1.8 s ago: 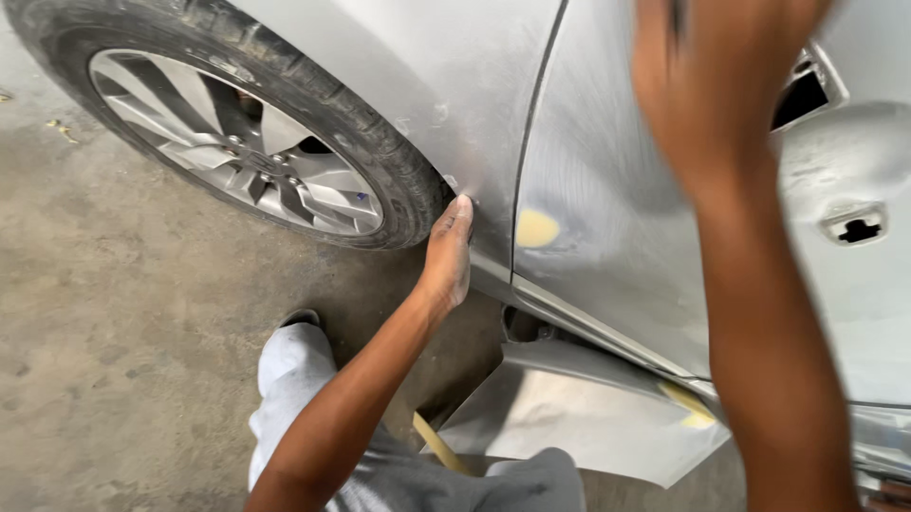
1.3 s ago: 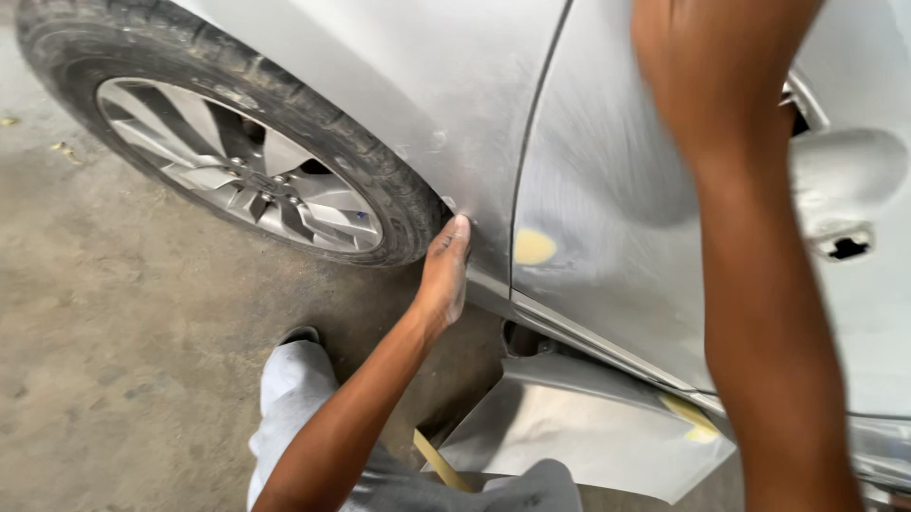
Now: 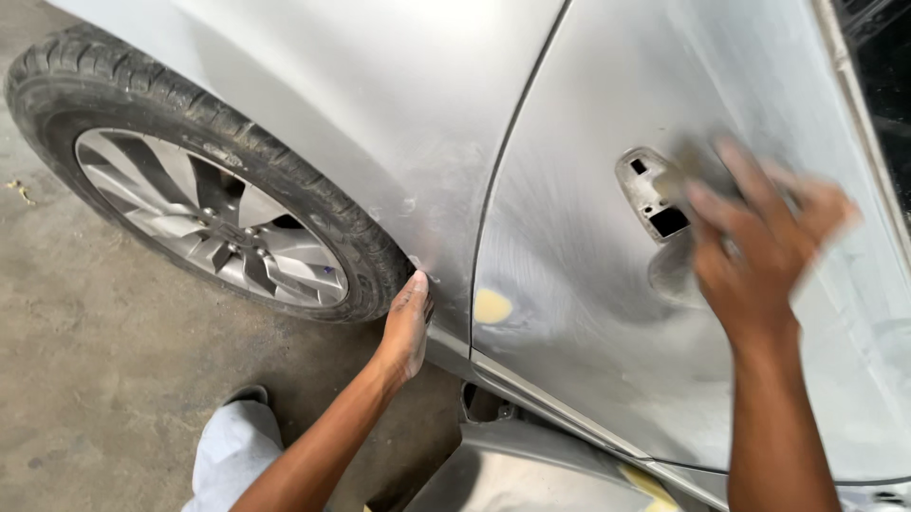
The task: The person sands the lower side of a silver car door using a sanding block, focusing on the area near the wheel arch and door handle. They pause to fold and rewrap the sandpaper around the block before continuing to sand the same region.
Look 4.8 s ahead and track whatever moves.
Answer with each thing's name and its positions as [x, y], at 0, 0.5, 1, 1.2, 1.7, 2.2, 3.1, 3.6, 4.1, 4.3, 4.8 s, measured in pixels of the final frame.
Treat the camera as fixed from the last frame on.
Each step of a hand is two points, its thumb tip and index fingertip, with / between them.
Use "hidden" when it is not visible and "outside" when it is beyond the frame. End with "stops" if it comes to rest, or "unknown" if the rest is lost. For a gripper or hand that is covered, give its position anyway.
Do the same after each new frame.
yellow sanding block: [697, 178] [704, 179] [691, 186] [658, 150] [566, 47] [561, 40] [551, 27] [528, 41] [516, 50] hidden hidden
worn grey sandpaper: [707, 174] [712, 175] [704, 183] [669, 147] [574, 47] [568, 41] [558, 29] [533, 41] [519, 50] hidden hidden
right hand: [687, 181]/[680, 182] [702, 184]/[690, 184] [699, 183]/[685, 196] [623, 111]/[618, 83] [632, 103]/[624, 77] [637, 92]/[622, 68] [605, 55]/[584, 34] [596, 54]/[552, 45] [593, 79]/[550, 61] [630, 189]/[579, 170] [624, 215]/[574, 198]

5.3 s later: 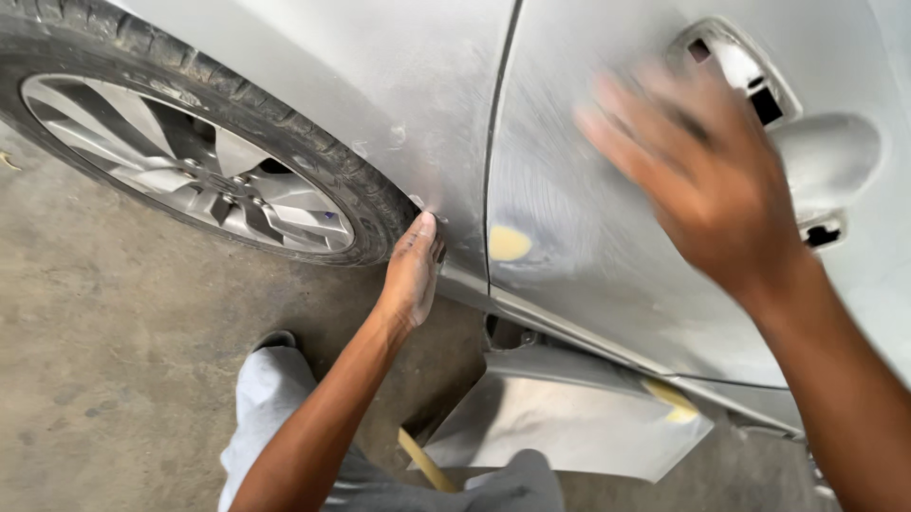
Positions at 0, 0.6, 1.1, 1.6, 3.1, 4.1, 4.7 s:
yellow sanding block: hidden [676, 228] [671, 224] [682, 206] [673, 209] [660, 242] [742, 348]
worn grey sandpaper: hidden [679, 226] [674, 223] [688, 202] [679, 207] [664, 241] [747, 347]
left hand: [427, 216]/[453, 205] [433, 216]/[453, 201] [440, 218]/[456, 203] [444, 219]/[459, 205] [436, 214]/[455, 198] [432, 219]/[449, 204] [411, 207]/[437, 204]
right hand: [668, 159]/[623, 149] [680, 216]/[648, 206] [678, 221]/[641, 205] [702, 186]/[656, 177] [704, 193]/[651, 181] [658, 234]/[628, 222] [741, 360]/[738, 344]

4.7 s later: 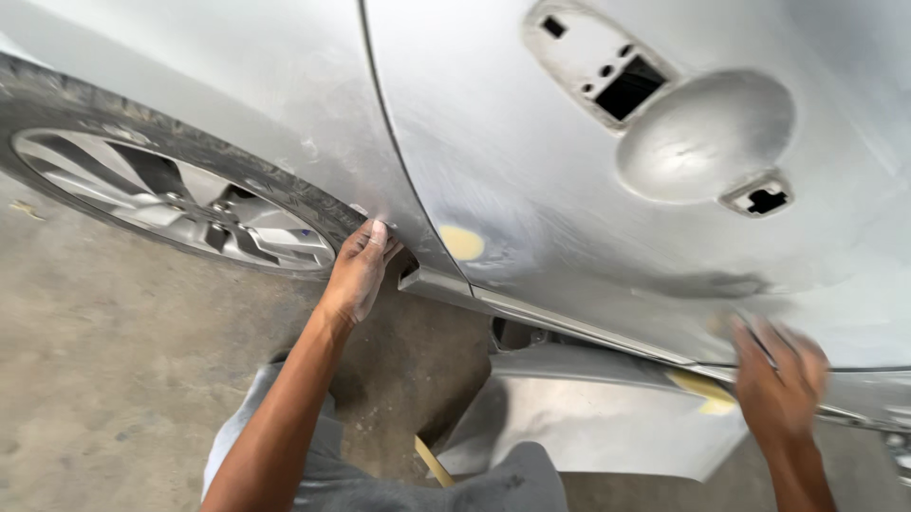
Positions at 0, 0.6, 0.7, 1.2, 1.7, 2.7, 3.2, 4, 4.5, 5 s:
yellow sanding block: [743, 327] [522, 427] [542, 446] [557, 468] [492, 434] [513, 439] [639, 457] outside outside outside
worn grey sandpaper: [749, 326] [549, 440] [580, 464] [608, 491] [528, 447] [552, 449] [696, 461] outside outside outside
left hand: [383, 217]/[410, 211] [504, 427]/[499, 404] [533, 446]/[531, 425] [561, 472]/[569, 438] [505, 425]/[502, 398] [513, 425]/[509, 409] [639, 454]/[633, 417] outside outside outside
right hand: [744, 340]/[738, 323] [546, 438]/[536, 416] [565, 447]/[552, 425] [564, 478]/[558, 454] [494, 439]/[492, 425] [520, 460]/[518, 425] [647, 484]/[639, 455] outside outside outside

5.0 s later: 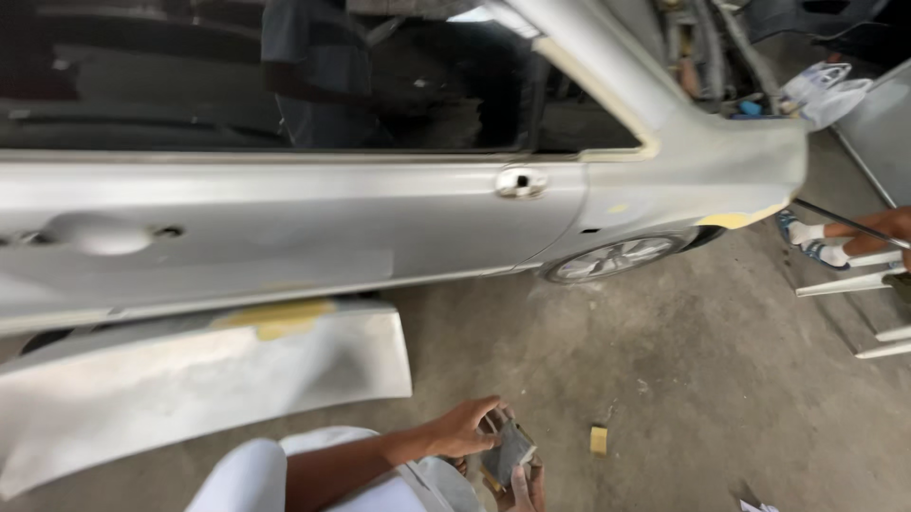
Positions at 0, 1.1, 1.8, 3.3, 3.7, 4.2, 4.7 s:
yellow sanding block: [504, 458] [664, 214] [683, 147] hidden [674, 157] [590, 279] [560, 353]
worn grey sandpaper: [507, 452] [680, 179] [705, 84] [762, 72] stops
dark sandpaper strip with yellow backing: hidden [702, 23] [702, 23] [677, 86] [645, 133] [578, 271] [575, 322]
left hand: [502, 441]/[510, 416] [651, 189]/[651, 179] [675, 88]/[675, 71] [715, 110]/[699, 97] [681, 144]/[654, 122] [567, 279]/[561, 272] [545, 338]/[539, 336]
right hand: [519, 466]/[526, 445] [677, 223]/[639, 215] [674, 147]/[685, 120] [736, 112]/[723, 109] [679, 161]/[660, 154] [669, 219]/[661, 220] [671, 364]/[668, 375]

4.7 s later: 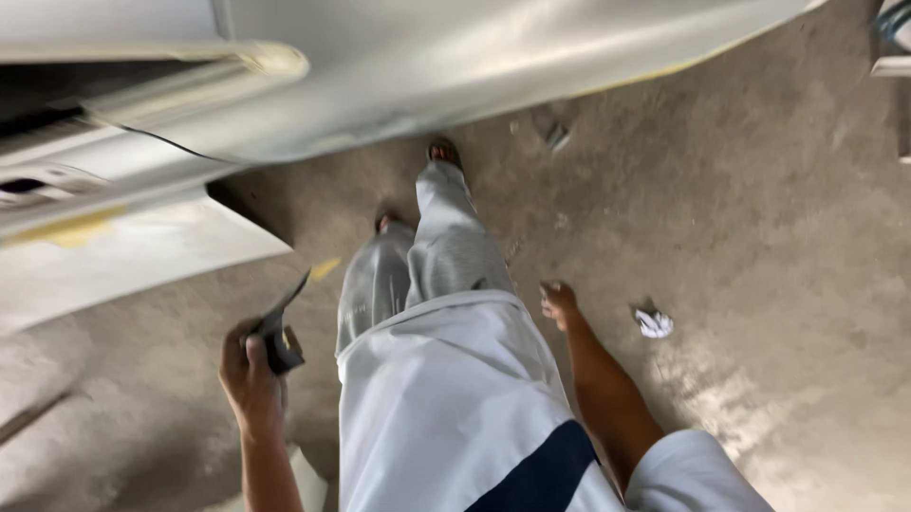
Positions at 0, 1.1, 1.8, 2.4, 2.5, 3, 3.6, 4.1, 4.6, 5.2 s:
yellow sanding block: [289, 343] hidden [334, 312] [198, 360] [168, 370] outside outside outside outside outside
worn grey sandpaper: [555, 137] [653, 169] outside outside outside hidden hidden hidden hidden hidden
dark sandpaper strip with yellow backing: [278, 330] hidden [326, 318] [62, 241] outside outside outside outside outside outside
left hand: [255, 336]/[261, 322] [376, 281]/[373, 279] [307, 323]/[303, 313] [90, 270]/[46, 291] [54, 267]/outside outside outside outside outside outside
right hand: [531, 268]/[536, 270] [591, 178]/[604, 167] outside [186, 17]/outside [132, 217]/[33, 162] outside outside outside outside outside

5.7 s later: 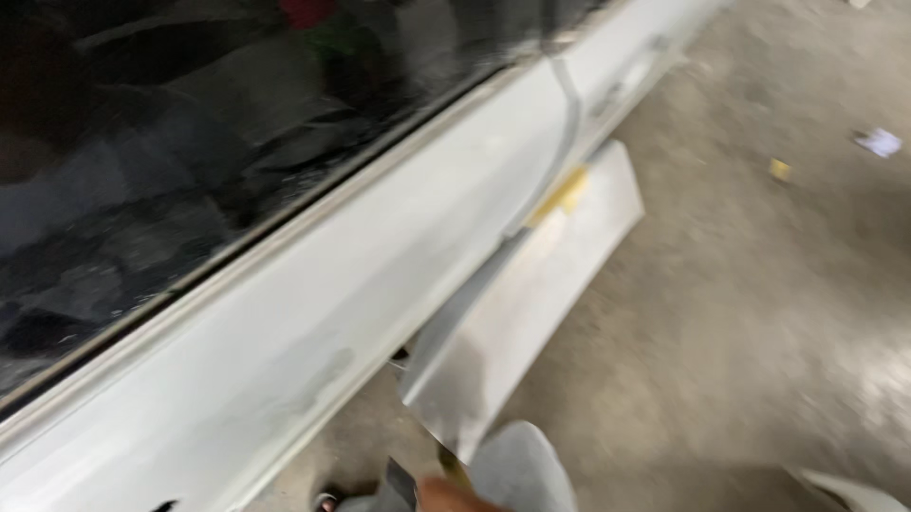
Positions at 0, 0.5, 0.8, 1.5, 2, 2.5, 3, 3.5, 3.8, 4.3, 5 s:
yellow sanding block: [431, 488] outside outside [382, 495] outside outside outside outside outside outside outside
dark sandpaper strip with yellow backing: [400, 485] [375, 510] outside [332, 496] outside outside outside outside outside outside outside
left hand: [406, 465]/[382, 458] outside/[343, 509] outside outside/[358, 506] outside outside outside outside outside outside outside
right hand: [401, 459]/[409, 452] [350, 489]/[358, 475] [346, 485]/[346, 466] [402, 493]/[393, 464] outside/[386, 462] outside/[382, 471] outside/[383, 479] outside/[364, 498] outside/[367, 495] outside/[369, 492] outside/[371, 506]

